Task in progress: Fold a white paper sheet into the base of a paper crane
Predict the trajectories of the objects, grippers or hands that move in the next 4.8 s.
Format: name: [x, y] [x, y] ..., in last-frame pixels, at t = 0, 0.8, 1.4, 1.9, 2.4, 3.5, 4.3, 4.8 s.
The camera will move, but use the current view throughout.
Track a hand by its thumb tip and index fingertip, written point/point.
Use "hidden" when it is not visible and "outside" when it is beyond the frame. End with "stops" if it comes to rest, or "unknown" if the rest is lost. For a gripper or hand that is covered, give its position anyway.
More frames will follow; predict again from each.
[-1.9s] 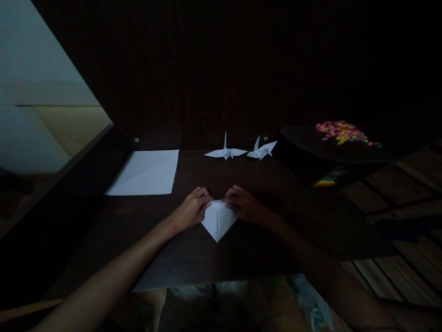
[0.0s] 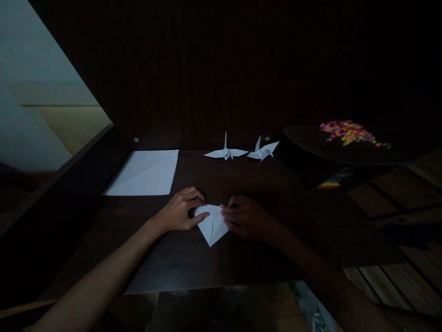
partly folded white origami paper: [211, 223] [215, 225] [217, 225] [216, 224] [216, 223] [213, 198] [223, 193] [227, 211]
left hand: [207, 214]/[210, 208] [208, 218]/[219, 206] [207, 222]/[217, 216] [208, 218]/[216, 212] [209, 214]/[215, 198] [202, 190]/[202, 193] [220, 219]/[227, 197] [217, 217]/[228, 208]
right hand: [226, 221]/[222, 217] [225, 221]/[218, 207] [225, 222]/[220, 206] [228, 219]/[220, 200] [228, 212]/[222, 198] [230, 204]/[223, 201] [235, 187]/[226, 185] [229, 194]/[228, 195]

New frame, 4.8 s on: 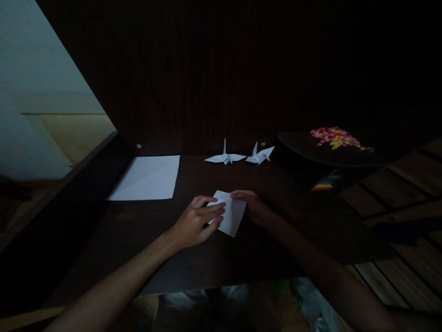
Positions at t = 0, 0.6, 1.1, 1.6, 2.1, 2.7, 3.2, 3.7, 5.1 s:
partly folded white origami paper: [229, 212] [222, 217] [221, 222] [220, 223] [220, 225] [220, 219] [216, 218] [220, 216] [221, 214]
left hand: [220, 219]/[229, 210] [215, 208]/[214, 203] [213, 210]/[215, 208] [215, 208]/[217, 209] [214, 209]/[218, 210] [213, 214]/[220, 212] [198, 224]/[216, 200] [214, 215]/[216, 197] [220, 223]/[218, 206]
right hand: [230, 196]/[228, 197] [228, 204]/[227, 204] [226, 208]/[225, 208] [223, 207]/[224, 209] [226, 211]/[221, 209] [231, 213]/[226, 208] [226, 212]/[225, 211] [224, 225]/[224, 212] [225, 214]/[219, 211]

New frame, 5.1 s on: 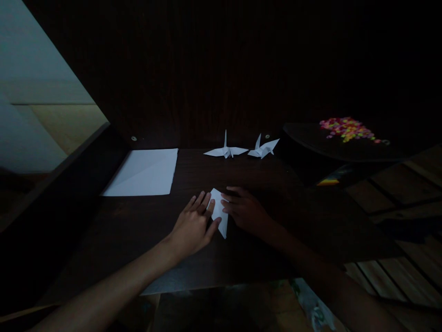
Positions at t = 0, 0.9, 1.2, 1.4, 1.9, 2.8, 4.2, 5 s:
partly folded white origami paper: [220, 210] [218, 212] [219, 214] [219, 214] [219, 215] [219, 215] [216, 218] [219, 219]
left hand: [219, 220]/[216, 202] [213, 205]/[214, 200] [210, 203]/[213, 203] [208, 202]/[215, 204] [205, 204]/[213, 206] [218, 204]/[218, 203] [216, 205]/[218, 205] [213, 206]/[215, 206]
right hand: [224, 210]/[218, 208] [224, 203]/[217, 196] [223, 203]/[217, 202] [223, 201]/[215, 201] [222, 201]/[217, 201] [225, 199]/[221, 203] [225, 208]/[223, 205] [221, 206]/[217, 206]

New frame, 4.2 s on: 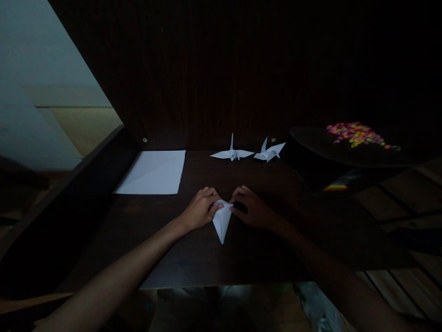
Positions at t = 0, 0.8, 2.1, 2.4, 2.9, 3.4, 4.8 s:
left hand: [222, 206]/[224, 206] [220, 207]/[221, 207] [208, 208]/[222, 208] [212, 212]/[219, 211] [227, 226]/[224, 205] [229, 230]/[229, 214] [229, 229]/[229, 213]
right hand: [231, 209]/[229, 207] [227, 207]/[223, 206] [237, 209]/[222, 210] [236, 217]/[223, 209] [231, 216]/[222, 210] [237, 210]/[229, 212] [241, 212]/[232, 212]

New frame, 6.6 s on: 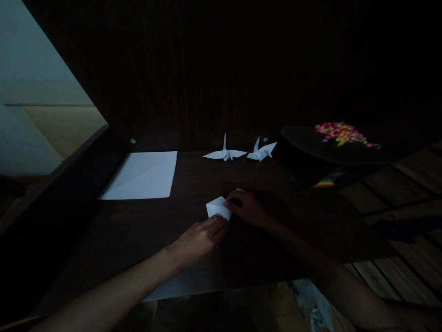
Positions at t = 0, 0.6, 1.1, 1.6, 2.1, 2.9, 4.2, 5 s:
partly folded white origami paper: [219, 211] [219, 205] [221, 209] [223, 220] [222, 215] [223, 214] [225, 216] [224, 217]
left hand: [221, 236]/[227, 232] [215, 206]/[205, 184] [222, 213]/[215, 206] [216, 204]/[215, 214] [214, 202]/[214, 210] [221, 213]/[216, 214] [213, 205]/[209, 212] [213, 216]/[211, 220]
right hand: [225, 202]/[228, 207] [228, 194]/[232, 198] [228, 195]/[230, 198] [228, 202]/[226, 196] [228, 205]/[228, 204] [228, 206]/[229, 202] [230, 199]/[230, 210] [230, 198]/[232, 203]

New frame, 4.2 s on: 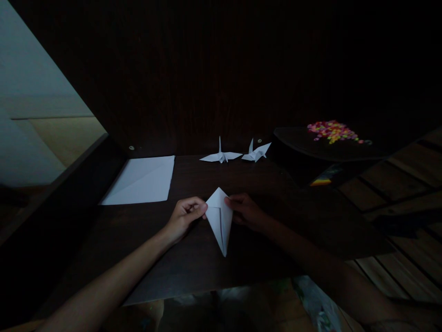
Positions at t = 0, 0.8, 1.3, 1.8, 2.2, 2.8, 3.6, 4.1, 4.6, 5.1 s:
partly folded white origami paper: [220, 217] [220, 218] [216, 216] [212, 216] [212, 212] [208, 201] [217, 205] [217, 206] [219, 210] [218, 212]
left hand: [208, 206]/[205, 213] [209, 217]/[207, 220] [213, 209]/[210, 212] [209, 204]/[207, 206] [207, 200]/[204, 201] [200, 191]/[197, 192] [207, 204]/[209, 195] [206, 203]/[206, 190] [211, 227]/[218, 209] [209, 223]/[214, 215]
right hand: [225, 199]/[226, 210] [225, 199]/[228, 204] [232, 206]/[232, 206] [222, 207]/[228, 215] [228, 208]/[227, 211] [219, 202]/[223, 203] [227, 192]/[227, 197] [225, 196]/[223, 191] [227, 223]/[218, 204] [228, 227]/[221, 209]

